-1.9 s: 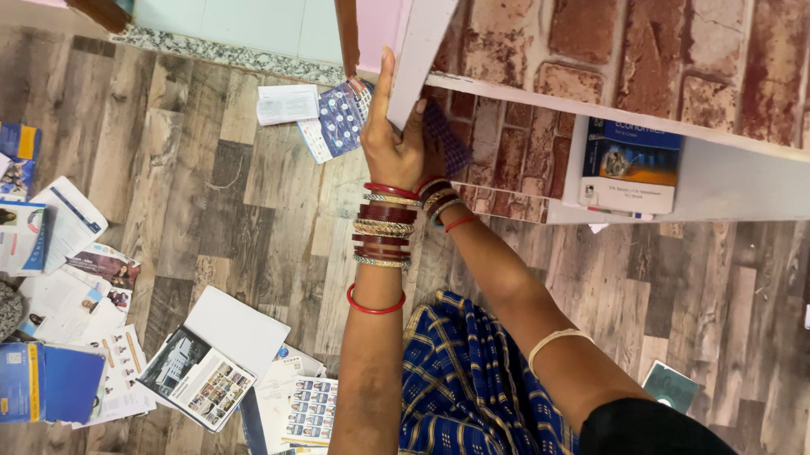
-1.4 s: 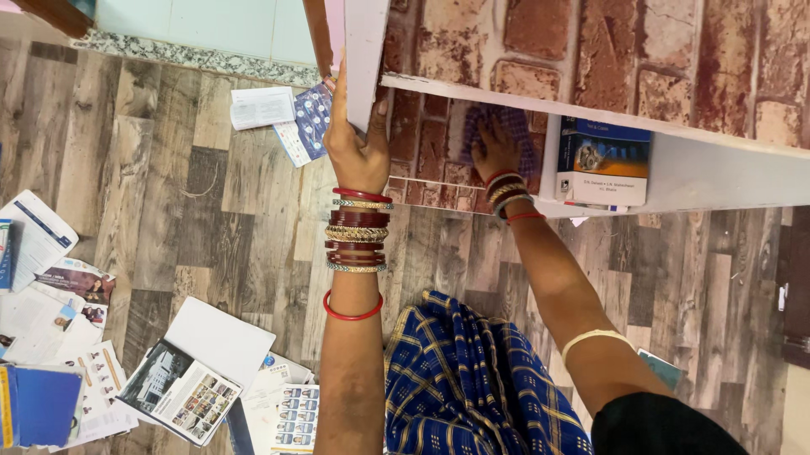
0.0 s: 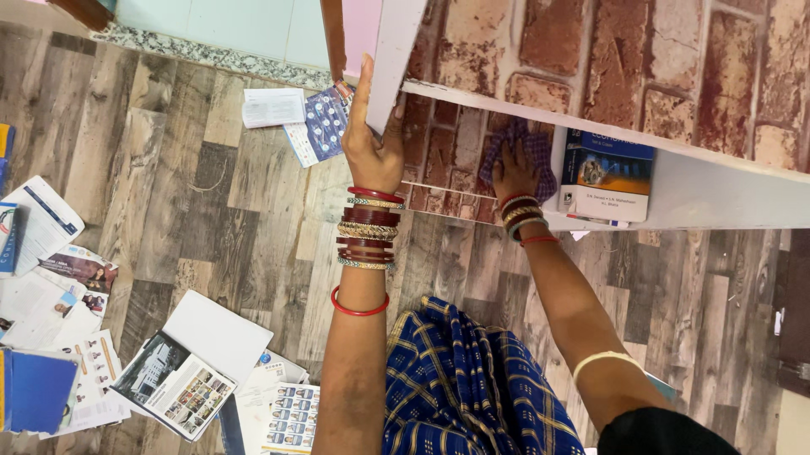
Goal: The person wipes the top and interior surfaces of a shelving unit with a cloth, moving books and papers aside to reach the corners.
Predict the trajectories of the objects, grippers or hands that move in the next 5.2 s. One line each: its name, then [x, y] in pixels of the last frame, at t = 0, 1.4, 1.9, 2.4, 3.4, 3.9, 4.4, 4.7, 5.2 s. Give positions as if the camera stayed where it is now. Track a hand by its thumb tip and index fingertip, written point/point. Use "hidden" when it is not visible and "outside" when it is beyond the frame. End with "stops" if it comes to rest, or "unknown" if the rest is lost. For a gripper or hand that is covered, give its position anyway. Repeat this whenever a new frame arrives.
purple checkered cloth: [520, 157] [519, 174] [430, 146] [420, 301] [330, 394] [77, 127] hidden hidden outside
left hand: [402, 103]/[364, 59] [395, 106]/[361, 63] [390, 106]/[354, 59] [393, 188]/[374, 130] [249, 428]/[231, 385] [123, 232]/[149, 150] unknown
right hand: [494, 164]/[502, 142] [494, 181]/[505, 160] [390, 138]/[390, 123] [415, 283]/[410, 265] [351, 426]/[360, 341] unknown

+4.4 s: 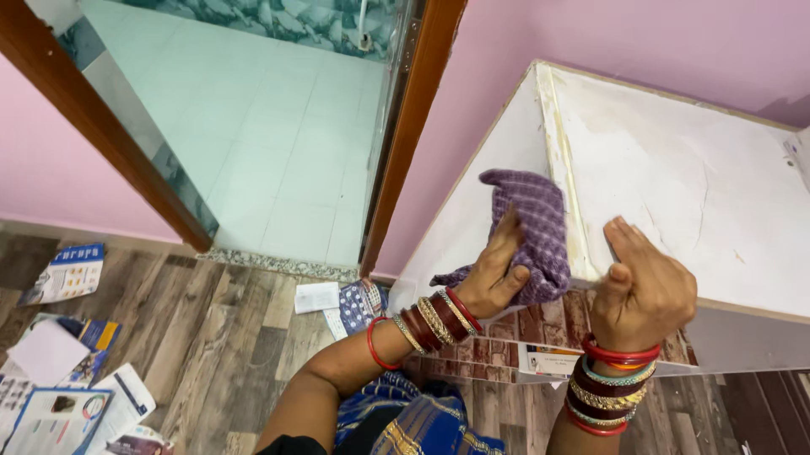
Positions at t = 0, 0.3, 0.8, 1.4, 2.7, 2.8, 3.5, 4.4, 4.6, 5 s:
purple checkered cloth: [525, 235] [558, 155] [483, 180] [513, 264] [509, 141] [491, 156] [467, 286] [462, 201] [494, 155] [550, 174]
left hand: [525, 270]/[525, 207] [541, 167]/[542, 120] [471, 192]/[472, 170] [513, 301]/[517, 225] [492, 157]/[498, 123] [477, 168]/[481, 142] [464, 293]/[463, 264] [459, 201]/[459, 191] [488, 160]/[483, 147] [538, 178]/[536, 141]
right hand: [622, 264]/[607, 233] [637, 263]/[615, 239] [626, 270]/[612, 242] [620, 267]/[603, 236] [628, 275]/[613, 244] [629, 275]/[614, 240] [627, 265]/[611, 229] [627, 273]/[612, 243] [633, 275]/[614, 245] [639, 268]/[614, 234]

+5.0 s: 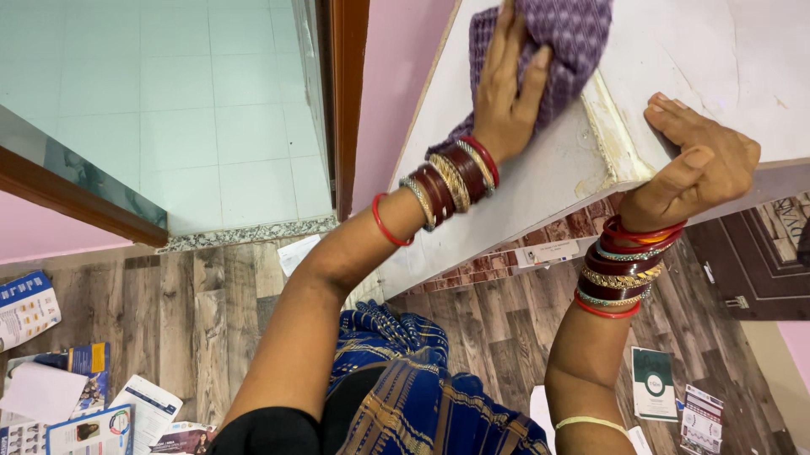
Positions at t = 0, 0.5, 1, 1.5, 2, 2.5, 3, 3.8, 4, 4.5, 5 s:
purple checkered cloth: [551, 48] [489, 207] [482, 151] [502, 21] [427, 160] [521, 188] [560, 179] [547, 56] [528, 14] [436, 120] [473, 212]
left hand: [539, 56]/[524, 7] [485, 239]/[487, 181] [479, 172]/[462, 132] [492, 13]/outside [425, 165]/[420, 151] [525, 215]/[505, 154] [544, 219]/[540, 138] [529, 84]/[519, 17] [507, 20]/outside [430, 130]/[424, 113] [475, 231]/[463, 189]
right hand: [706, 139]/[656, 104] [702, 136]/[656, 105] [700, 139]/[653, 109] [705, 149]/[660, 115] [694, 144]/[651, 111] [698, 135]/[651, 111] [698, 135]/[650, 112] [698, 143]/[646, 114] [703, 148]/[651, 119] [697, 158]/[654, 122] [700, 145]/[653, 114]

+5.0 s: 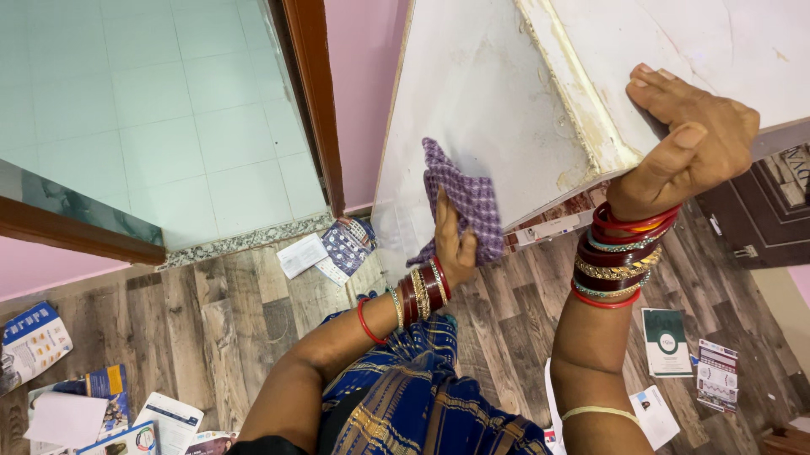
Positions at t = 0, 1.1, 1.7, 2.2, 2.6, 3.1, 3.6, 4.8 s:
purple checkered cloth: [464, 205] [535, 107] [428, 64] [429, 207] [475, 312] [707, 380] [776, 368] outside
left hand: [468, 225]/[451, 182] [518, 140]/[514, 51] [420, 77]/[412, 46] [425, 213]/[421, 199] [460, 280]/[484, 282] [701, 355]/[720, 371] [754, 306]/[765, 336] outside
right hand: [687, 119]/[634, 88] [711, 123]/[645, 97] [678, 141]/[633, 104] [694, 112]/[633, 89] [732, 178]/[715, 127] [741, 388]/[726, 358] outside outside

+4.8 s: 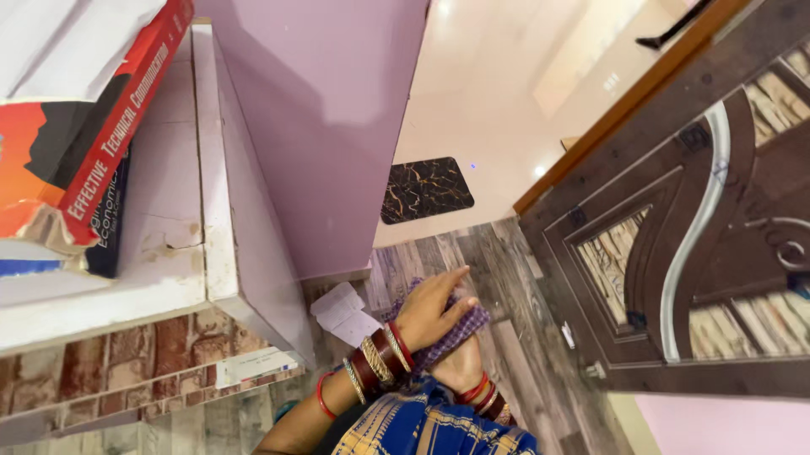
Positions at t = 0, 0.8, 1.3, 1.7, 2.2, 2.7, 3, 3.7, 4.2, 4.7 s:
purple checkered cloth: [443, 329] [205, 118] [241, 226] [221, 137] [247, 182] [254, 286] [217, 255] [243, 286] [223, 131] [250, 209]
left hand: [469, 301]/[464, 269] [162, 297]/[116, 262] [188, 321]/[133, 256] [208, 311]/[172, 277] [231, 306]/[195, 279] [244, 350]/[196, 276] [238, 359]/[181, 278] [244, 354]/[186, 287] [238, 331]/[190, 291] [219, 322]/[188, 291]
right hand: [463, 306]/[427, 295] [208, 167]/[192, 143] [231, 241]/[222, 219] [220, 181]/[213, 160] [244, 220]/[235, 203] [246, 326]/[228, 281] [228, 322]/[213, 291] [258, 327]/[236, 322] [226, 183]/[203, 146] [253, 240]/[240, 219]

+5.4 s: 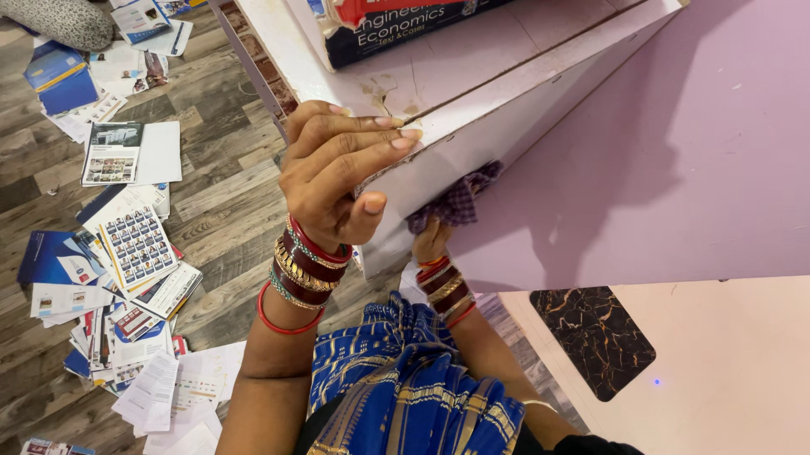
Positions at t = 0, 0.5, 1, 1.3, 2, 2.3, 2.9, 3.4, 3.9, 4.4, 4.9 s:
purple checkered cloth: [453, 200] [491, 180] [450, 188] [564, 118] [419, 222] [432, 184] [411, 223] [425, 210] [613, 87] [477, 194] [448, 186]
left hand: [384, 198]/[404, 148] [365, 190]/[399, 148] [376, 226]/[406, 155] [377, 220]/[406, 152] [373, 210]/[407, 141] [338, 232]/[407, 104] [358, 238]/[410, 111] [367, 233]/[406, 123] [399, 189]/[405, 135] [390, 176]/[409, 133] [395, 184]/[415, 137]
right hand: [423, 219]/[443, 195] [474, 194]/[478, 180] [407, 225]/[423, 181] [513, 142]/[543, 122] [400, 235]/[424, 205] [382, 225]/[393, 176] [375, 245]/[387, 222] [394, 235]/[389, 215] [552, 124]/[581, 107] [456, 207]/[464, 189] [404, 202]/[416, 183]

